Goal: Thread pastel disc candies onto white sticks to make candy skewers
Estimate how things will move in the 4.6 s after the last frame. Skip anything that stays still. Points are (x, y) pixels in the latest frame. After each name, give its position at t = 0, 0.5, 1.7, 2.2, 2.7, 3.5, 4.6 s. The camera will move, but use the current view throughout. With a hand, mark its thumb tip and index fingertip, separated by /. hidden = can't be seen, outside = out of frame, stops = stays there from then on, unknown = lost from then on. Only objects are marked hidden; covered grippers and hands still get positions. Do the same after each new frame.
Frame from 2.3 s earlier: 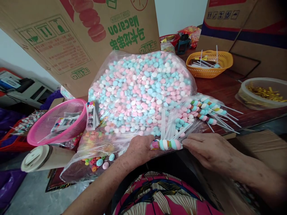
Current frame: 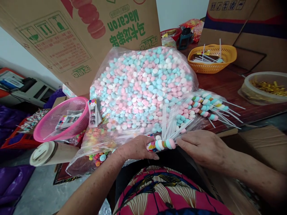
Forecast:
pastel candy skewer: (164, 145) (164, 143) (165, 145) (166, 138) (165, 143) (162, 145) (162, 146)
clear printed candy wrapper: (146, 148) (131, 147) (136, 145) (147, 147) (148, 145) (133, 152) (128, 143)
left hand: (159, 160)/(156, 153) (161, 149)/(156, 145) (169, 150)/(161, 145) (156, 157)/(156, 153) (161, 156)/(160, 150) (154, 161)/(157, 144) (157, 154)/(152, 146)
right hand: (185, 143)/(179, 145) (185, 143)/(180, 146) (177, 144)/(175, 147) (184, 133)/(182, 138) (183, 144)/(181, 148) (181, 146)/(174, 147) (179, 149)/(173, 151)

